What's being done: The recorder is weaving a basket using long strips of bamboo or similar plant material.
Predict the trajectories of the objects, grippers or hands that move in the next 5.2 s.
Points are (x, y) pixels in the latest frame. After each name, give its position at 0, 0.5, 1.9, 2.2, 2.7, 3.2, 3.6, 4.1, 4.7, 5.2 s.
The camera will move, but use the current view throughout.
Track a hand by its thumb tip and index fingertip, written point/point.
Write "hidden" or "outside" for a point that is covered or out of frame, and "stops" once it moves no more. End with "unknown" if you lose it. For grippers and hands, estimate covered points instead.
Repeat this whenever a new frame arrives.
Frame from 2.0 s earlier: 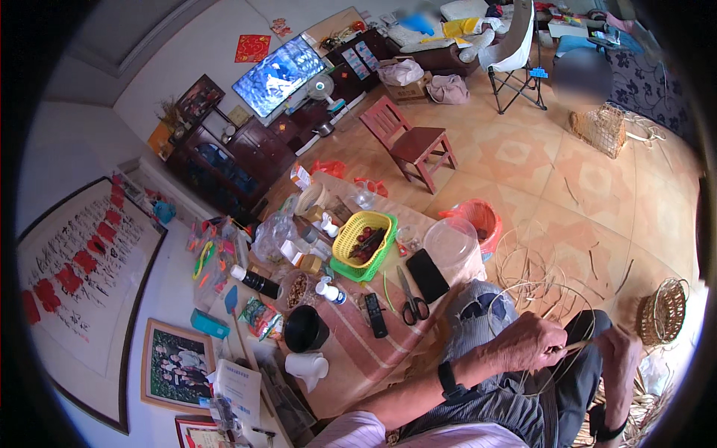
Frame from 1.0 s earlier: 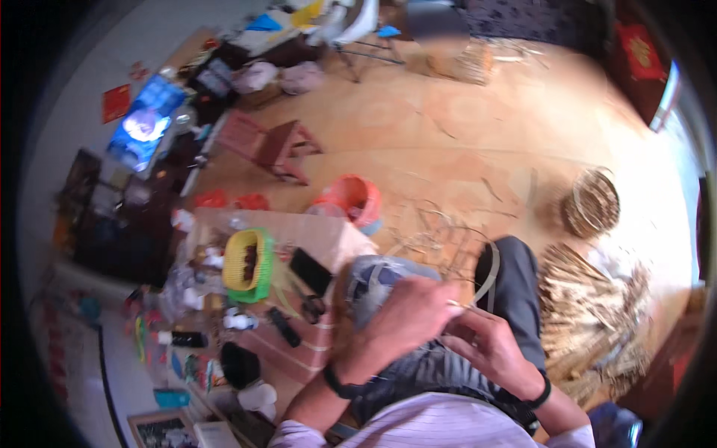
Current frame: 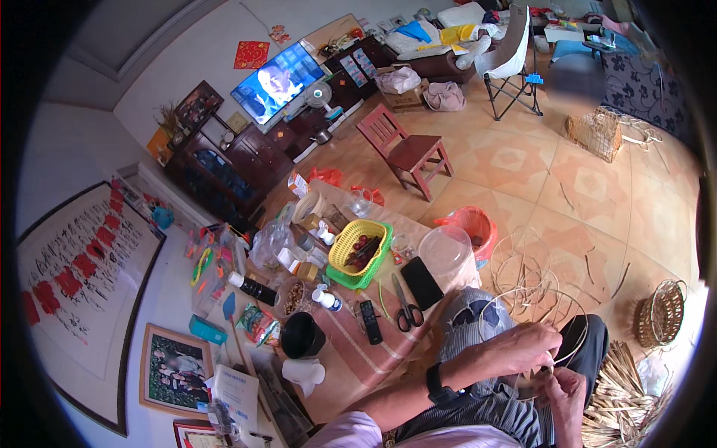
wire basket frame with handle: (533, 334) (534, 339) (533, 333) (533, 337) (533, 338) (533, 338) (534, 338) (534, 337) (542, 347) (533, 346)
short dried plant strip: (554, 367) (557, 369) hidden (556, 370) (567, 360) (568, 354) (565, 356) (562, 366) (559, 347) (555, 332)
left hand: (546, 360)/(543, 354) (548, 367)/(547, 355) (549, 354)/(548, 343) (553, 363)/(551, 351) (554, 361)/(552, 352) (555, 357)/(551, 351) (553, 361)/(553, 351) (551, 364)/(553, 354) (551, 361)/(556, 349) (538, 367)/(547, 354)
right hand: (550, 372)/(540, 381) (566, 382)/(562, 392) (538, 368)/(525, 380) (559, 376)/(553, 395) (577, 364)/(576, 369) (567, 355)/(563, 361) (561, 360)/(562, 360) (559, 368)/(561, 365) (573, 366)/(579, 363) (561, 334)/(565, 326)

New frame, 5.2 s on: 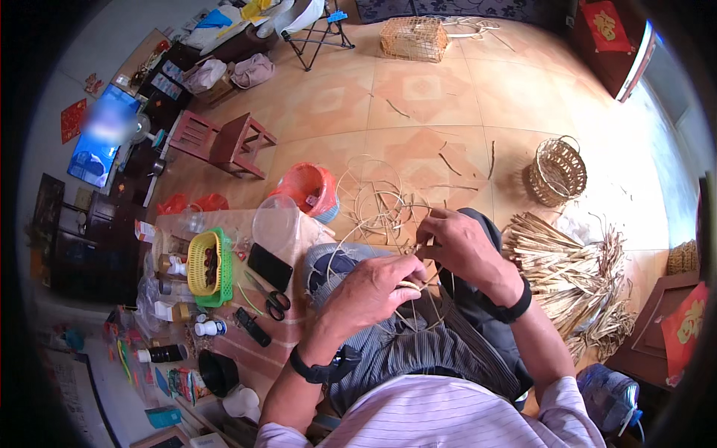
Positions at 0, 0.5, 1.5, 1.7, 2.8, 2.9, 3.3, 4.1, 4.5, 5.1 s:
wire basket frame with handle: (394, 280) (398, 260) (396, 271) (398, 273) (387, 259) (388, 259) (388, 260) (388, 261) (395, 263) (392, 279)
short dried plant strip: (419, 251) (422, 293) (431, 279) (428, 267) hidden hidden hidden hidden hidden (448, 266)
left hand: (417, 297)/(417, 280) (416, 290)/(413, 282) (412, 296)/(420, 281) (413, 297)/(423, 280) (433, 288)/(430, 285) (440, 287)/(434, 284) (440, 282)/(435, 278) (443, 277)/(439, 276) (449, 281)/(444, 276) (372, 285)/(363, 275)
right hand: (426, 250)/(427, 239) (408, 323)/(408, 319) (444, 267)/(455, 267) (433, 256)/(446, 253) (459, 287)/(468, 289) (459, 285)/(471, 287) (458, 272)/(460, 270) (462, 252)/(463, 243) (443, 289)/(444, 281) (457, 247)/(470, 248)

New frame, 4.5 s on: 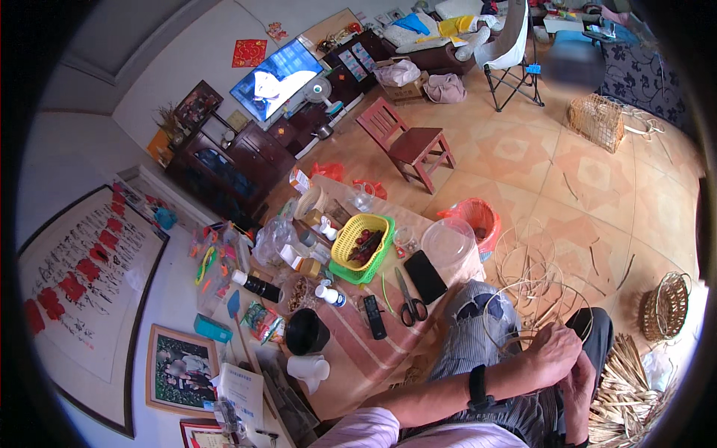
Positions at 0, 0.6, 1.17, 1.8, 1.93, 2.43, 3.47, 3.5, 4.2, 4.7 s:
wire basket frame with handle: (538, 327) (542, 338) (536, 344) (543, 340) (543, 331) (543, 331) (520, 338) (520, 339) (517, 337) (523, 338)
left hand: (564, 361)/(564, 355) (523, 336)/(518, 324) (531, 340)/(526, 331) (552, 326)/(547, 317) (486, 363)/(497, 362) outside (479, 282)/(482, 280) (478, 282)/(481, 280) (478, 280)/(479, 278) (483, 285)/(483, 281)
right hand: (560, 365)/(563, 359) (589, 335)/(595, 340) (594, 319)/(594, 324) (620, 318)/(620, 317) (625, 342)/(625, 341) (591, 414)/(589, 419) (563, 447)/(563, 447) (564, 445)/(564, 446) (583, 416)/(582, 417) (592, 430)/(596, 421)

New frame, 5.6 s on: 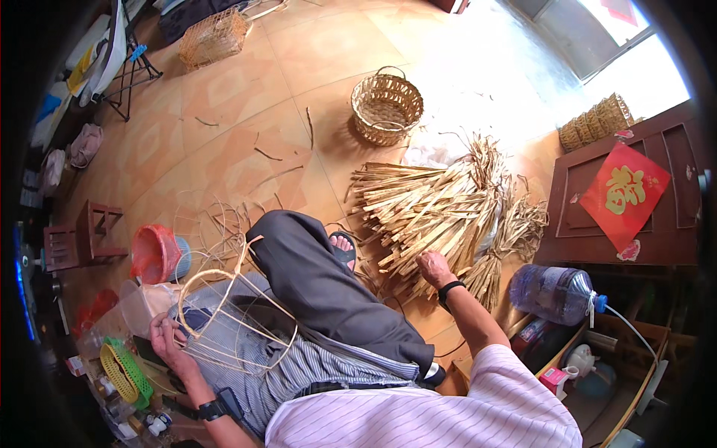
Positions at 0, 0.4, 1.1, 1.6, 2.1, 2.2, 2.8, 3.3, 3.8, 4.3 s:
wire basket frame with handle: (233, 317) (231, 319) (233, 321) (235, 318) (219, 329) (219, 329) (221, 316) (220, 317) (208, 323) (212, 320)
long flat dried plant strip: hidden hidden (392, 217) (382, 231) (313, 349) (311, 365) (274, 348) (270, 356) (270, 360) (296, 360)
left hand: (163, 320)/(165, 314) (162, 320)/(165, 315) (161, 320)/(166, 316) (165, 315)/(168, 311) (193, 362)/(190, 358) (244, 372)/(237, 360) (258, 356)/(258, 344) (256, 355)/(255, 351) (266, 364)/(260, 359) (266, 357)/(260, 355)
right hand: (420, 263)/(422, 265) (428, 224)/(427, 218) (395, 224)/(393, 221) (382, 237)/(382, 237) (321, 357)/(331, 358) (319, 369)/(330, 371) (286, 351)/(291, 363) (272, 356)/(275, 367) (272, 371)/(288, 385) (275, 363)/(251, 354)

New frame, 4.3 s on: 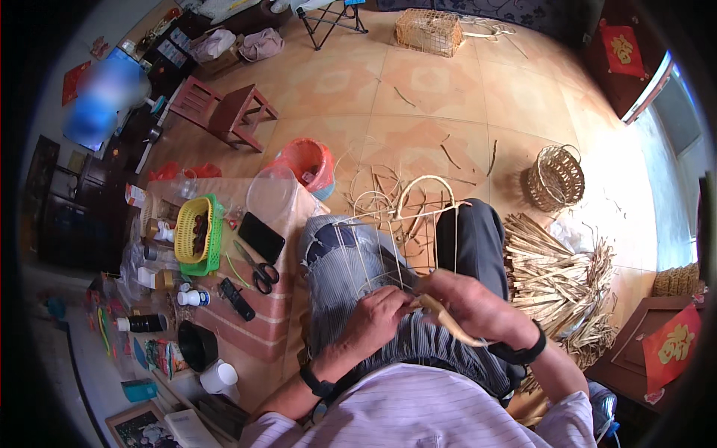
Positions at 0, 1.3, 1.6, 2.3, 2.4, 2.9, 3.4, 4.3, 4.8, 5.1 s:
wire basket frame with handle: (398, 246) (392, 255) (394, 258) (397, 266) (403, 261) (427, 251) (426, 239) (432, 253) (433, 251) (436, 247)
long flat dried plant strip: (446, 320) (392, 247) (397, 266) (405, 273) (408, 287) (408, 279) (406, 270) (455, 297) (443, 314) (441, 314)
left hand: (408, 306)/(406, 301) (405, 291)/(394, 289) (377, 242)/(369, 235) (394, 264)/(391, 257) (395, 268)/(393, 263) (402, 274)/(395, 275) (404, 261)/(387, 264) (399, 264)/(381, 266) (388, 263)/(363, 265) (388, 261)/(363, 264)
right hand: (431, 313)/(420, 293) (388, 200)/(386, 194) (388, 200)/(389, 198) (432, 201)/(439, 200) (425, 267)/(433, 257) (413, 289)/(421, 281) (410, 283)/(424, 285) (514, 323)/(511, 331) (529, 309)/(531, 305) (532, 294)/(532, 290)

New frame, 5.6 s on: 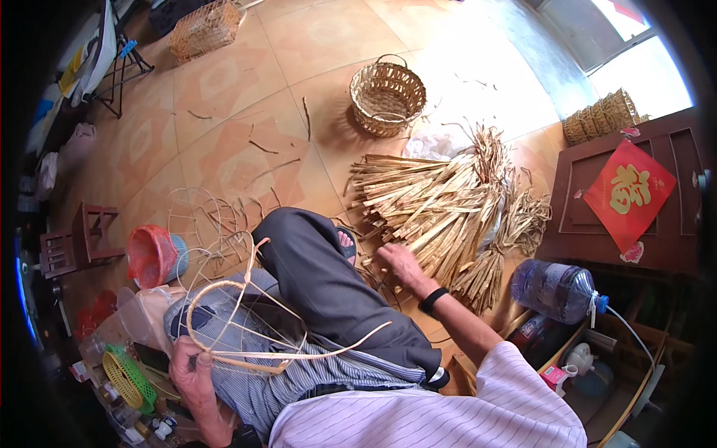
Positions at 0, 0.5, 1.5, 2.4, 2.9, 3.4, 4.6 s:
wire basket frame with handle: (235, 319) (237, 319) (217, 342) (216, 352) (212, 351) (215, 348) (218, 345)
long flat dried plant strip: (297, 356) (291, 351) (242, 359) (234, 360) (238, 341) (235, 358) (241, 361)
pale flat dried plant strip: (381, 253) (364, 230) (293, 303) (281, 301) (237, 330) (235, 327) (260, 321)
left hand: (208, 353)/(202, 358) (214, 353)/(207, 349) (221, 351)/(218, 342) (221, 352)/(215, 346) (224, 350)/(214, 345) (220, 343)/(210, 336) (220, 349)/(214, 336)
right hand: (384, 263)/(381, 256) (371, 235)/(372, 241) (236, 351)/(234, 341) (203, 344)/(187, 338) (201, 305)/(202, 305) (171, 285)/(172, 279) (261, 362)/(259, 361)

